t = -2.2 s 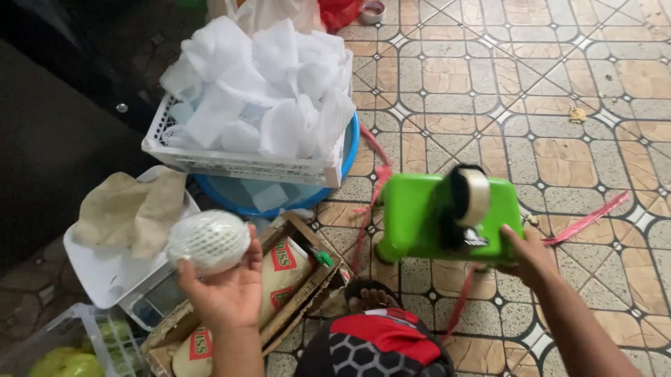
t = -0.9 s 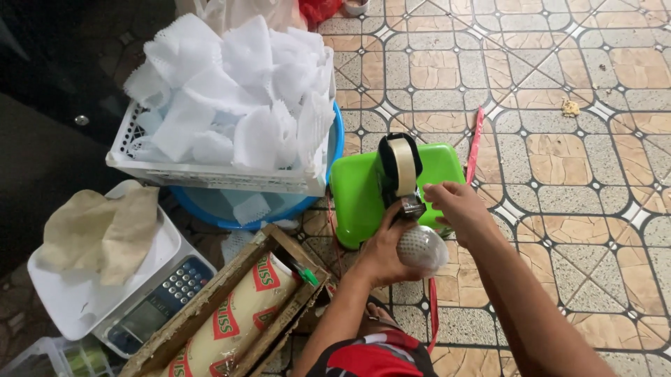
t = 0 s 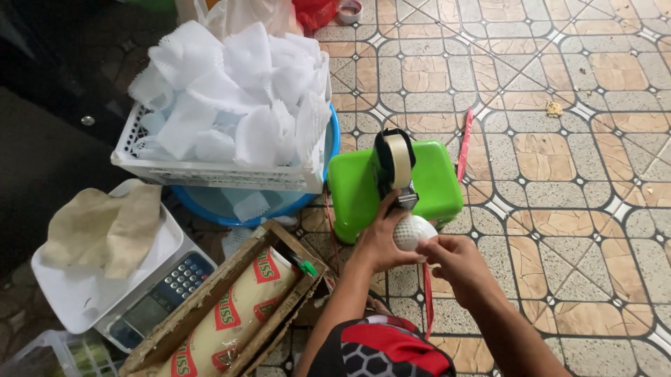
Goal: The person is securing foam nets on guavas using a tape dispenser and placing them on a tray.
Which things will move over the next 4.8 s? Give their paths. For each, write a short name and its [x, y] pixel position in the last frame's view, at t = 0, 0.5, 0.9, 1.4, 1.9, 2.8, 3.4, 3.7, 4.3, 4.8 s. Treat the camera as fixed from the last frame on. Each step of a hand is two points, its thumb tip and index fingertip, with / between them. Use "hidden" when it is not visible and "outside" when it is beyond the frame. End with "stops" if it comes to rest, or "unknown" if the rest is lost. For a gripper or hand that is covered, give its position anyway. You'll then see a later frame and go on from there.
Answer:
guava in white foam net: [414, 234] [367, 285] [348, 275] [350, 268] [347, 262] [318, 243] [307, 242] [303, 243] [297, 241] [296, 235]
left hand: [426, 260]/[412, 216] [379, 308]/[362, 266] [359, 297]/[339, 256] [357, 288]/[338, 249] [356, 282]/[335, 244] [317, 248]/[298, 220] [318, 249]/[293, 214] [317, 246]/[293, 213] [305, 247]/[289, 213] [272, 245]/[272, 208]
right hand: [416, 243]/[420, 256] [401, 241]/[397, 245] [425, 212]/[422, 203] [415, 207]/[421, 212] [407, 204]/[396, 209] [390, 239]/[373, 230] [340, 258]/[288, 213] [320, 250]/[280, 199] [317, 248]/[276, 204] [316, 233]/[309, 190]

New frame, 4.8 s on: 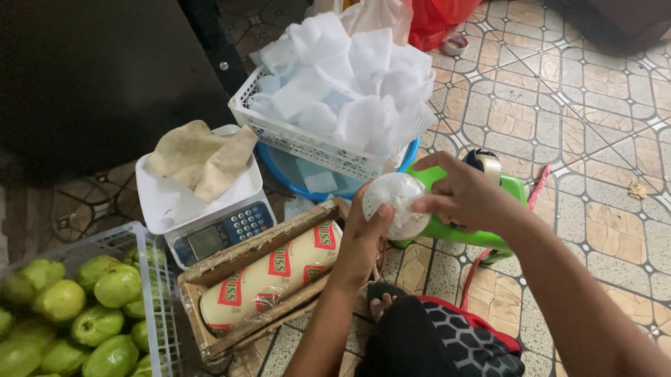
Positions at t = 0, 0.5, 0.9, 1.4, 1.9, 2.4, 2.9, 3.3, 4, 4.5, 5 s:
guava in white foam net: [396, 205] [390, 204] [408, 207] [441, 219] [412, 200] [452, 209] [450, 206] [445, 204] [439, 200] [424, 207] [404, 215]
left hand: [388, 201]/[378, 177] [382, 203]/[375, 173] [436, 254]/[409, 177] [455, 291]/[410, 186] [418, 200]/[403, 184] [448, 204]/[454, 197] [435, 200]/[446, 192] [436, 201]/[446, 194] [456, 217]/[432, 180] [438, 243]/[410, 176] [421, 257]/[392, 182]
right hand: [416, 210]/[415, 172] [426, 188]/[413, 179] [442, 183]/[390, 195] [466, 214]/[416, 199] [507, 209]/[509, 213] [472, 205]/[472, 209] [479, 211]/[472, 212] [469, 225]/[461, 235] [471, 230]/[463, 235] [482, 203]/[492, 229] [414, 212]/[436, 207]

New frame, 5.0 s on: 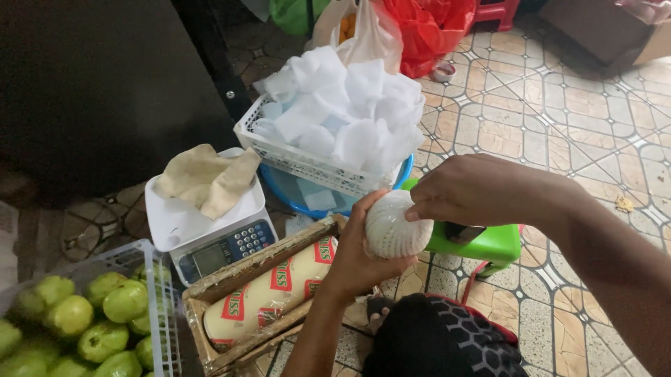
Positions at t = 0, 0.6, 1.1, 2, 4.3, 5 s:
guava in white foam net: [398, 224] [389, 237] [394, 241] [336, 228] outside outside
left hand: [415, 261]/[386, 194] [405, 284]/[368, 206] [407, 278]/[381, 211] [360, 265]/[309, 196] outside outside
right hand: [407, 221]/[427, 216] [381, 227]/[433, 218] [385, 243]/[421, 208] [350, 202]/[361, 196] unknown

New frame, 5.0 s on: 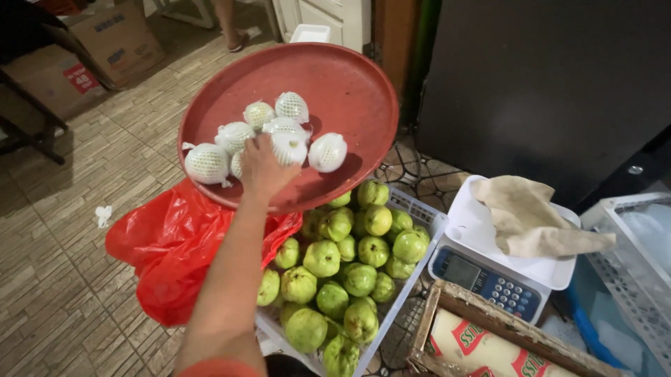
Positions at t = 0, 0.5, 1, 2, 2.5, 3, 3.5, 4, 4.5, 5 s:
guava in white foam net: [287, 149] [611, 255] outside outside outside outside outside outside outside outside
left hand: [302, 171]/[272, 139] [599, 266]/[590, 212] outside outside outside outside outside outside outside outside

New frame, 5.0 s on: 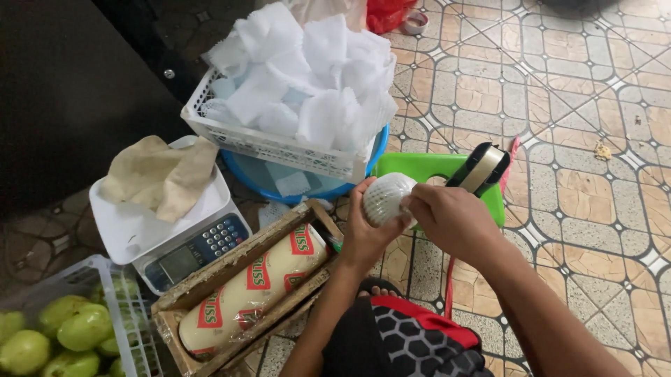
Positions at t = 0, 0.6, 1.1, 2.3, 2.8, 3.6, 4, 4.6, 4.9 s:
guava in white foam net: [390, 201] [387, 203] [397, 209] [384, 207] [401, 212] [386, 212] [381, 218] [451, 245] [452, 232]
black tape dispenser: [480, 172] [480, 172] [480, 172] [472, 182] [445, 166] stops
left hand: [420, 216]/[381, 181] [387, 201]/[372, 180] [390, 212]/[378, 187] [386, 235]/[360, 182] [400, 241]/[386, 185] [410, 253]/[368, 182] [404, 253]/[386, 191] [458, 279]/[459, 223] [457, 262]/[460, 213]
right hand: [415, 199]/[416, 214] [407, 198]/[417, 214] [403, 206]/[432, 216] [457, 170]/[520, 144] [424, 198]/[422, 146] [400, 232]/[407, 195] [394, 235]/[391, 202] [450, 181]/[457, 189] [447, 184]/[448, 187]

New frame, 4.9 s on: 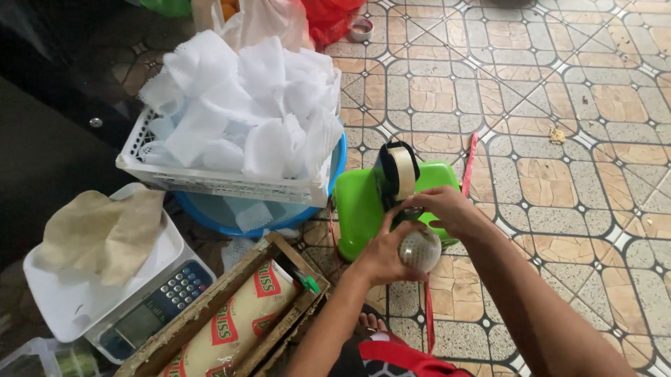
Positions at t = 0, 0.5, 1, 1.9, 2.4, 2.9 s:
guava in white foam net: [417, 248] [415, 244] [364, 272] [346, 254] [313, 267] [276, 285]
left hand: [426, 280]/[423, 227] [424, 275]/[419, 224] [381, 300]/[364, 251] [370, 289]/[340, 234] [340, 306]/[281, 246] [308, 316]/[253, 282]
right hand: [406, 198]/[410, 199] [410, 227]/[409, 233] [407, 225]/[404, 231] [365, 243]/[368, 255] [309, 248]/[339, 245] [254, 272]/[303, 251]

